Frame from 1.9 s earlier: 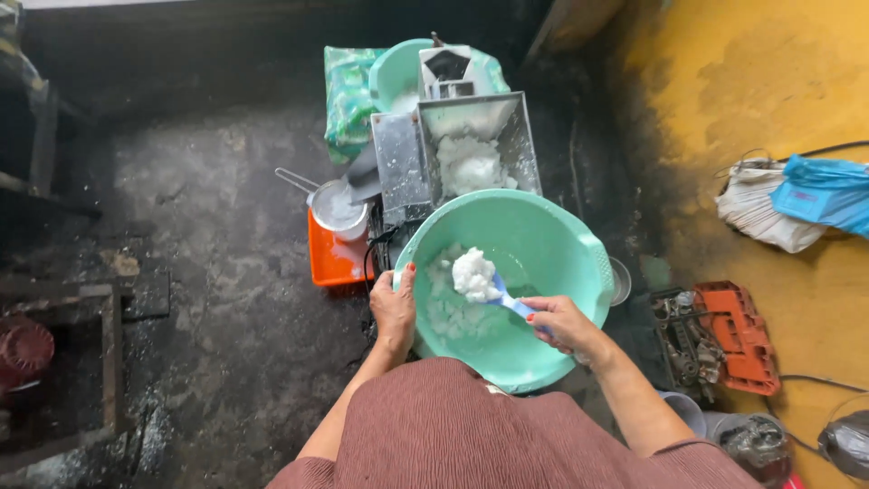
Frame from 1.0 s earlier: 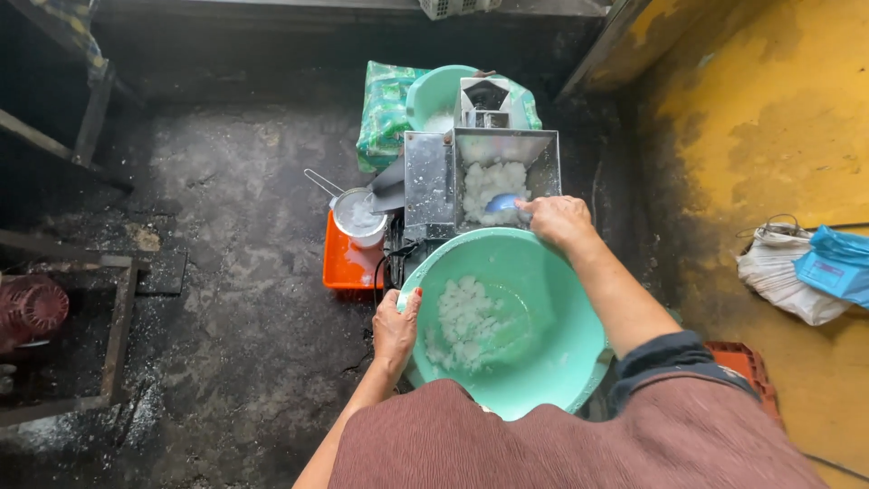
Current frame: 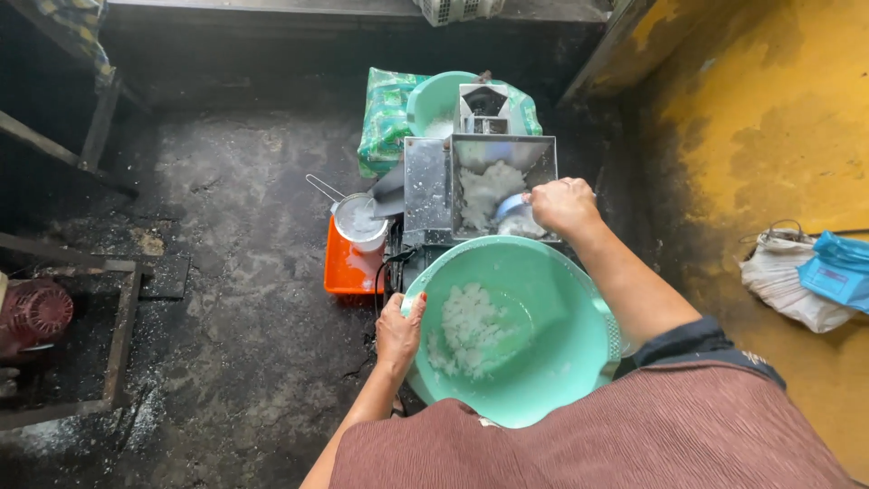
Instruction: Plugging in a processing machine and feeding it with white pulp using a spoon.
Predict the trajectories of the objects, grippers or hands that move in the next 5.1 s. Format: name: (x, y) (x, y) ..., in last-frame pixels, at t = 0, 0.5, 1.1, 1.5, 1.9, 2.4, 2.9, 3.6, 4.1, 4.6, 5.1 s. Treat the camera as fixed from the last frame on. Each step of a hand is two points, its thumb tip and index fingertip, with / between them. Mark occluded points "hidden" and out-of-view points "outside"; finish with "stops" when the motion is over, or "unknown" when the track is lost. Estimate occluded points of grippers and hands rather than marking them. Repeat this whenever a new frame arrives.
blue plastic rice spoon: (525, 201) (518, 189) (515, 189) (518, 201) (516, 186) (508, 205) (553, 194) (576, 255) (579, 254) (582, 263) (555, 242)
left hand: (423, 292)/(414, 307) (426, 287)/(418, 303) (431, 275)/(421, 290) (439, 274)/(429, 288) (442, 274)/(431, 288) (440, 278)/(429, 292) (431, 280)/(423, 294) (433, 267)/(421, 284) (441, 270)/(431, 284) (440, 268)/(426, 282) (433, 303)/(410, 298)
right hand: (533, 193)/(538, 204) (530, 189)/(532, 201) (516, 186)/(527, 197) (526, 201)/(528, 212) (525, 187)/(530, 202) (513, 202)/(514, 213) (573, 224)/(563, 200) (583, 276)/(590, 259) (588, 276)/(595, 260) (592, 283)/(601, 265) (567, 264)/(567, 248)

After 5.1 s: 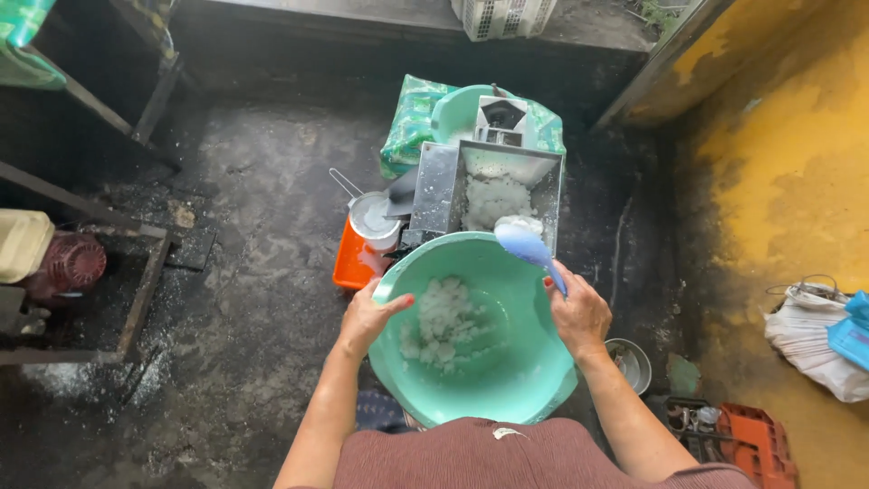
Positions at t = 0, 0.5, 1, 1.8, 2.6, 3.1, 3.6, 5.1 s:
large mint green plastic basin: (472, 330) (455, 171) (503, 132) (510, 139) (506, 130) (508, 138) (512, 132) (522, 131)
blue plastic rice spoon: (539, 257) (589, 91) (477, 146) (468, 188) (515, 137) (527, 154) (550, 160) (520, 171)
left hand: (410, 301)/(391, 294) (365, 221)/(355, 171) (420, 177)/(410, 147) (426, 191)/(412, 161) (410, 179)/(406, 159) (414, 181)/(408, 163) (421, 173)/(416, 154) (426, 183)/(434, 153)
right hand: (547, 280)/(552, 264) (583, 131)/(597, 102) (493, 159)/(498, 160) (484, 213)/(478, 190) (528, 154)/(526, 136) (532, 168)/(545, 163) (559, 176)/(560, 179) (537, 178)/(538, 184)

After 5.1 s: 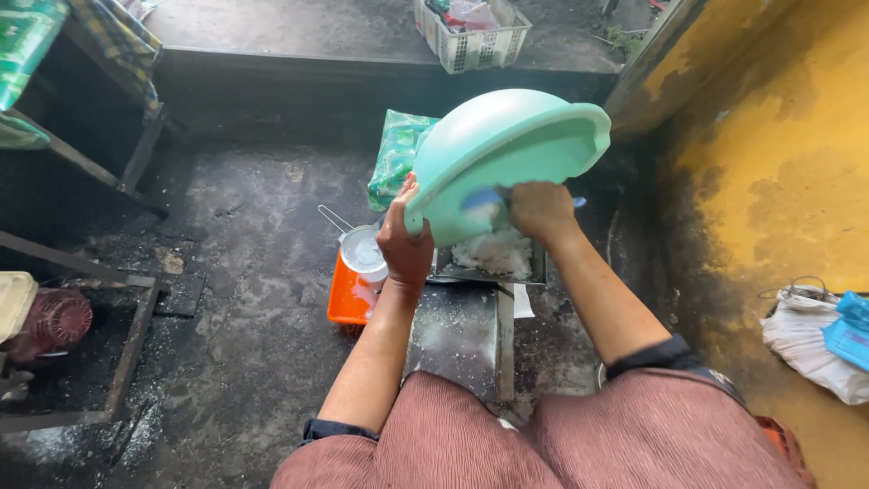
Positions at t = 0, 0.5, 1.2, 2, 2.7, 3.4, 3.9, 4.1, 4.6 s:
large mint green plastic basin: (504, 163) (509, 162) (515, 164) (325, 210) (200, 397) (248, 356) (228, 384) (227, 383) (251, 359)
blue plastic rice spoon: (505, 198) (522, 217) (550, 221) (503, 223) (491, 240) (503, 221) (509, 232) (498, 237) (507, 230)
left hand: (413, 217)/(419, 189) (414, 215)/(421, 186) (422, 211)/(427, 189) (336, 307)/(304, 307) (239, 454)/(234, 457) (275, 422)/(268, 422) (259, 443)/(252, 450) (257, 443)/(254, 442) (278, 419)/(274, 421)
right hand: (522, 204)/(524, 210) (532, 215)/(537, 216) (547, 232)/(554, 232) (514, 227)/(506, 229) (501, 244)/(491, 240) (511, 231)/(499, 224) (516, 235)/(511, 231) (500, 232)/(512, 242) (520, 233)/(505, 232)

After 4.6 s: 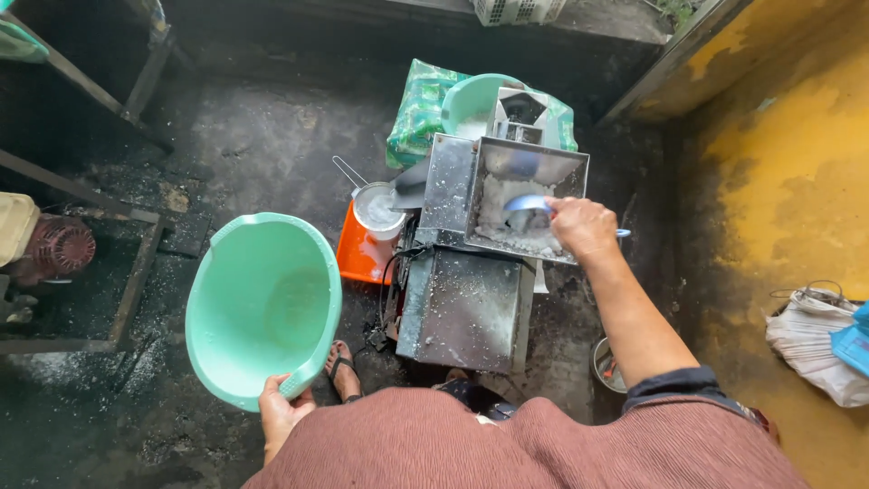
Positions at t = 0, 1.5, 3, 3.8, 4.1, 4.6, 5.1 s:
large mint green plastic basin: (263, 311) (269, 325) (277, 318) (284, 319) (291, 306) stops
blue plastic rice spoon: (545, 206) (531, 215) (561, 249) (533, 212) (562, 197) (562, 206) (547, 183)
left hand: (288, 373)/(284, 374) (292, 383)/(282, 377) (296, 373)/(287, 369) (299, 376)/(288, 370) (305, 366)/(296, 363) (304, 371)/(294, 372) (305, 373)/(294, 370)
right hand: (559, 211)/(540, 208) (539, 209)/(548, 228) (579, 266)/(566, 240) (540, 212)/(535, 219) (569, 206)/(565, 209) (571, 211)/(566, 216) (563, 196)/(558, 193)

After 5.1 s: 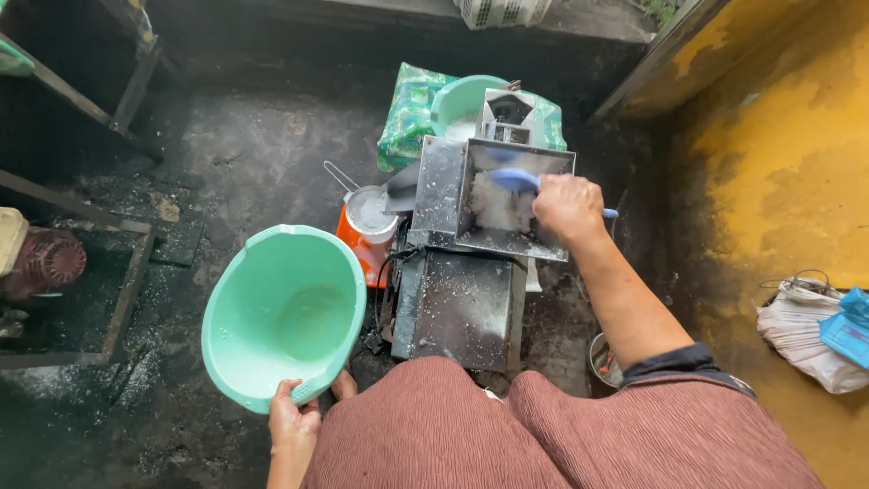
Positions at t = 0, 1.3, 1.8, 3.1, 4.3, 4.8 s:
large mint green plastic basin: (284, 318) (294, 320) (262, 352) (131, 337) hidden (161, 28)
blue plastic rice spoon: (534, 185) (529, 209) (548, 187) (400, 299) hidden hidden
left hand: (300, 382)/(288, 380) (304, 383)/(291, 383) (281, 412)/(268, 409) (134, 401)/(125, 419) unknown
right hand: (549, 197)/(545, 194) (539, 213)/(537, 214) (551, 203)/(552, 208) (411, 316)/(418, 307) unknown

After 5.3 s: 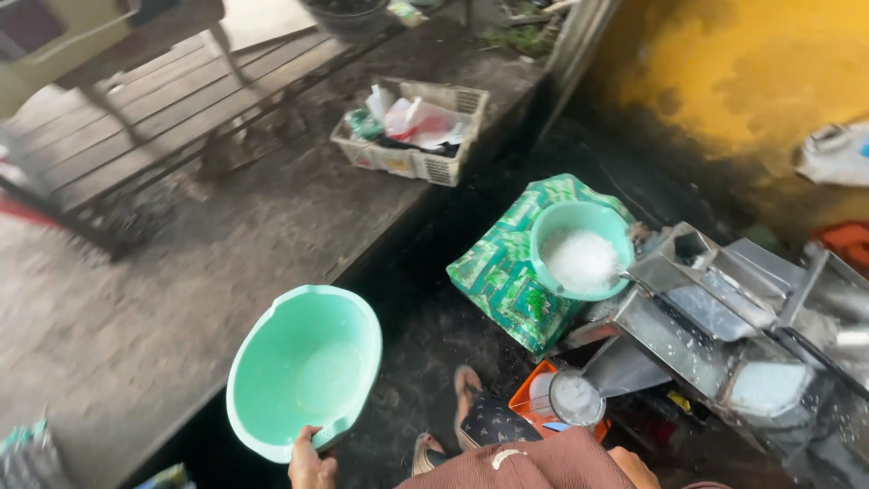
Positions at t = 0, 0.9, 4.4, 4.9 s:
large mint green plastic basin: (304, 374) (364, 171) hidden hidden
blue plastic rice spoon: hidden (557, 259) (591, 261) (581, 284)
left hand: (316, 429)/(326, 444) (350, 206)/(341, 216) unknown
right hand: (598, 460)/(601, 475) (542, 269)/(544, 276) (576, 271)/(594, 266) (568, 289)/(584, 290)

